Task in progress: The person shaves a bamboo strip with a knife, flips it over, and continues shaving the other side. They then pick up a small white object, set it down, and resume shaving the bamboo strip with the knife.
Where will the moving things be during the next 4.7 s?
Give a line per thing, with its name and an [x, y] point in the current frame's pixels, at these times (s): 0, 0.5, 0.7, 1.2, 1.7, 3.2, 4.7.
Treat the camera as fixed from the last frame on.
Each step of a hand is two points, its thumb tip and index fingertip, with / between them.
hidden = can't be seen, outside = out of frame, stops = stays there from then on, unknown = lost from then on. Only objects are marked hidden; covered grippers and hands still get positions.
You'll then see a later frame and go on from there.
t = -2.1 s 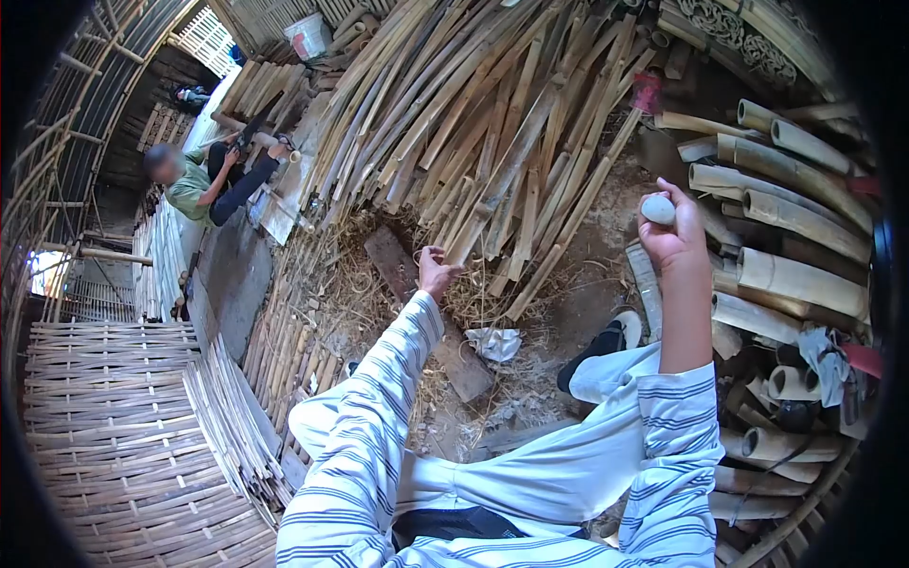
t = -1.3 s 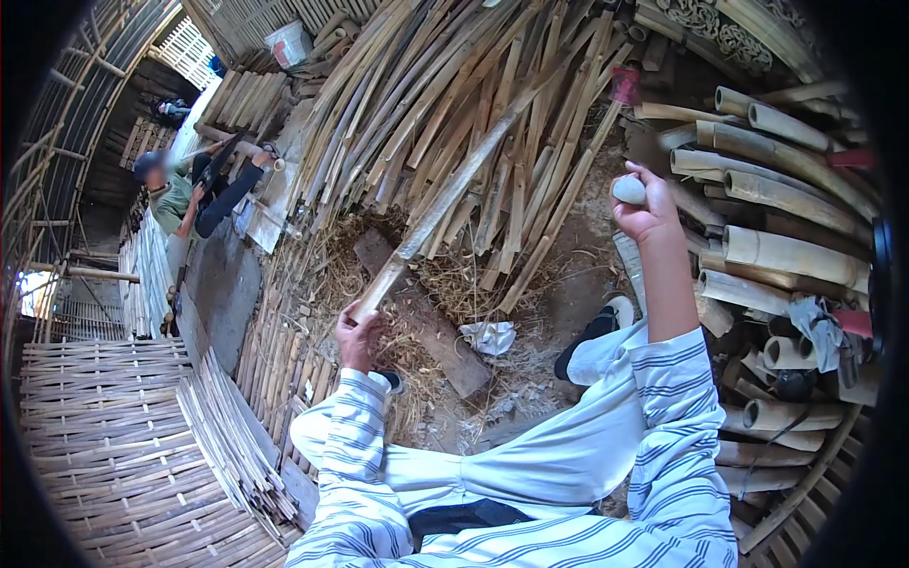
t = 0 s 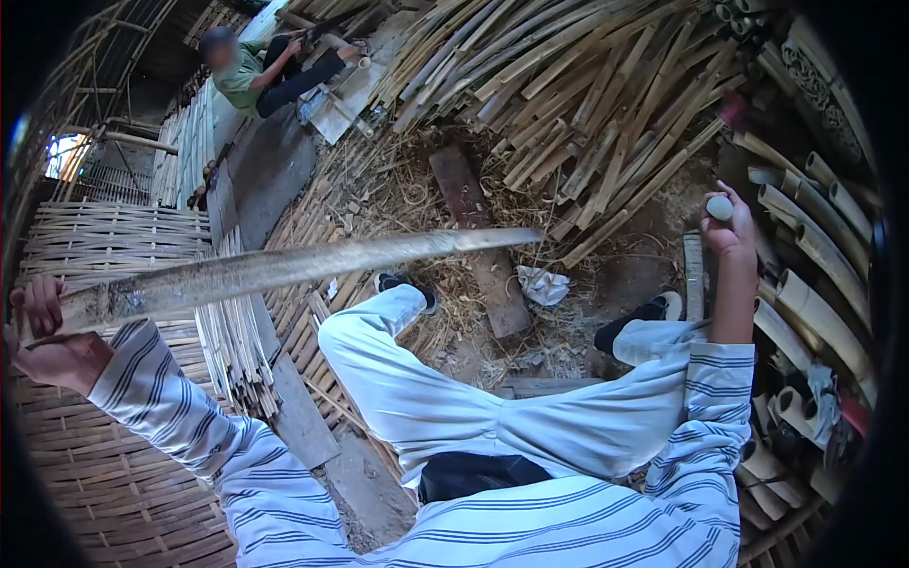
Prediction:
long flat bamboo strip: [320, 261] [275, 244] [284, 242] [269, 232] [274, 215] [297, 241] [247, 245]
long knife with pale blue handle: [719, 203] [675, 140] [765, 161] [785, 158] [698, 110] [380, 220] [389, 267]
left hand: [18, 316]/[33, 322] [23, 272]/[47, 265] [22, 255]/[45, 254] [20, 226]/[45, 190] [37, 223]/[49, 238] [31, 235]/[47, 266] [25, 253]/[41, 273]
right hand: [719, 180]/[723, 189] [655, 177]/[665, 181] [719, 172]/[715, 173] [768, 180]/[739, 179] [661, 168]/[686, 161] [424, 276]/[439, 278] [417, 299]/[436, 305]

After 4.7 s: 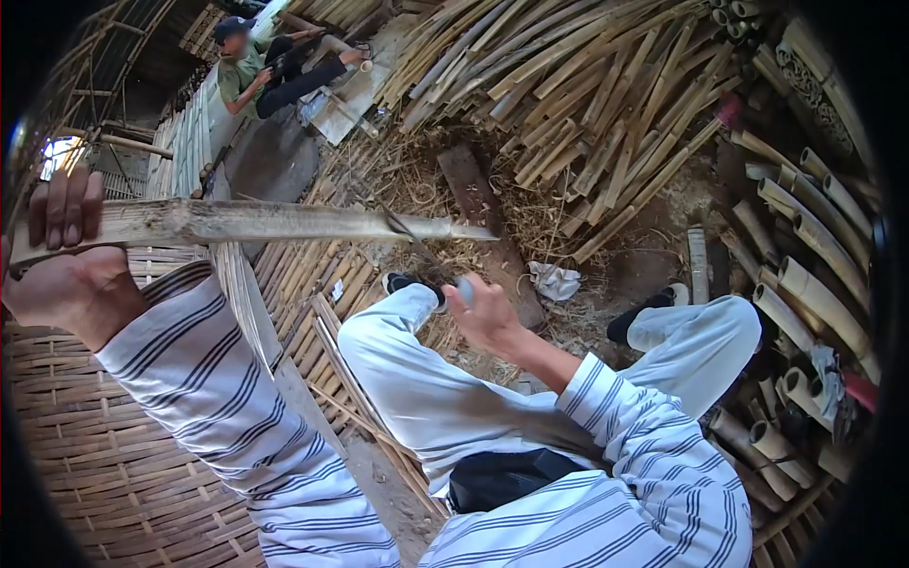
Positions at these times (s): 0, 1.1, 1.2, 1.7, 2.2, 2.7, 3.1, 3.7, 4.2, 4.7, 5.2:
long flat bamboo strip: [291, 220] [311, 237] [319, 242] [319, 258] [329, 246] [321, 271] [330, 261] [333, 256] [335, 258] [334, 259] [326, 261]
long knife with pale blue handle: [423, 256] [384, 247] [429, 251] [377, 250] [451, 240] [493, 245] [483, 257] [499, 262] [429, 240] [456, 239] [489, 245]
left hand: [24, 212]/[42, 239] [36, 257]/[53, 259] [46, 271]/[61, 274] [57, 292]/[64, 299] [58, 255]/[61, 268] [48, 299]/[49, 283] [50, 275]/[55, 254] [51, 252]/[57, 231] [52, 252]/[58, 231] [52, 256]/[58, 234] [54, 279]/[61, 257]
right hand: [454, 286]/[470, 293] [441, 294]/[455, 293] [461, 289]/[474, 294] [433, 292]/[446, 292] [470, 270]/[482, 284] [500, 270]/[509, 284] [489, 279]/[502, 283] [503, 282]/[512, 286] [470, 273]/[484, 278] [486, 273]/[500, 276] [506, 272]/[518, 279]

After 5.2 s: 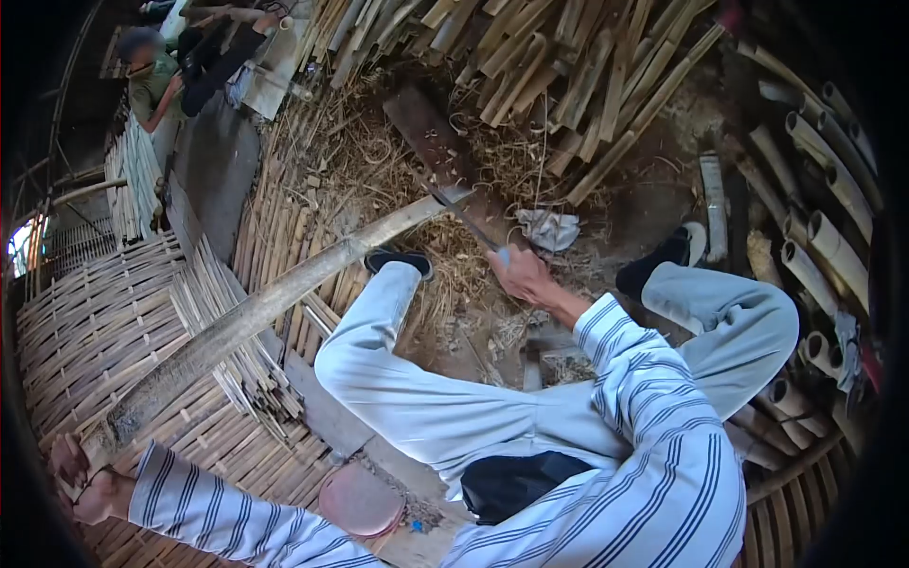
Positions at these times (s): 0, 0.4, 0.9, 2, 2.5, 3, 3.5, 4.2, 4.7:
long flat bamboo strip: [277, 295] [280, 293] [284, 290] [283, 287] [285, 307] [287, 320] [289, 318] [295, 319] [301, 303]
long knife with pale blue handle: [462, 217] [428, 235] [397, 225] [426, 223] [495, 212] [492, 215] [435, 234] [496, 208] [412, 207]
right hand: [489, 251]/[506, 250] [462, 270]/[474, 269] [453, 265]/[468, 260] [471, 259]/[484, 261] [510, 244]/[520, 251] [491, 234]/[499, 241] [456, 251]/[471, 260] [496, 224]/[505, 237] [466, 242]/[479, 242]

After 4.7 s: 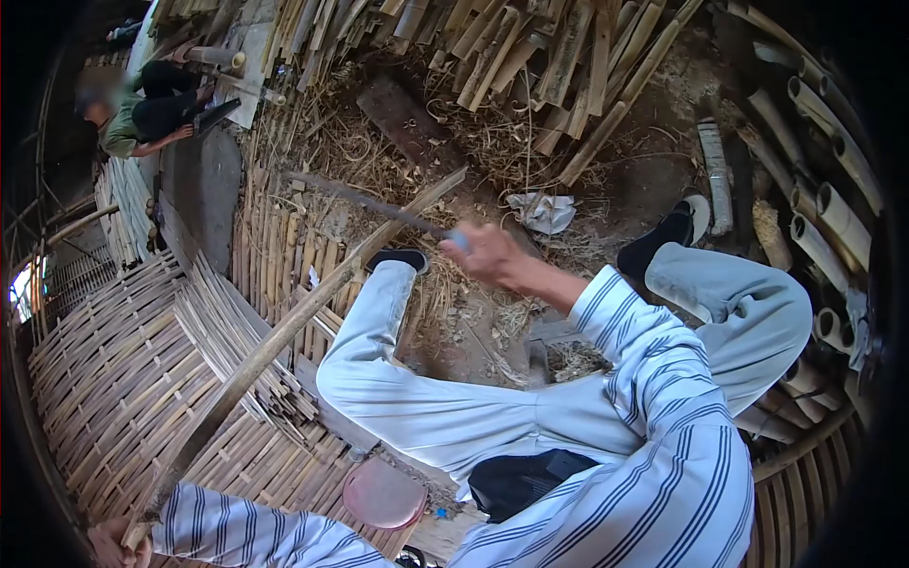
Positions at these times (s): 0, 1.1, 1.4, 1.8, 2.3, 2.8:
long flat bamboo strip: [291, 324] [223, 404] [201, 420] [190, 410] [201, 406] [206, 443]
long knife with pale blue handle: [391, 212] [412, 246] [349, 290] [414, 275] [345, 270] [416, 253]
right hand: [451, 244]/[466, 240] [437, 271]/[455, 281] [403, 339]/[432, 327] [447, 326]/[470, 327] [392, 320]/[417, 315] [439, 291]/[457, 300]

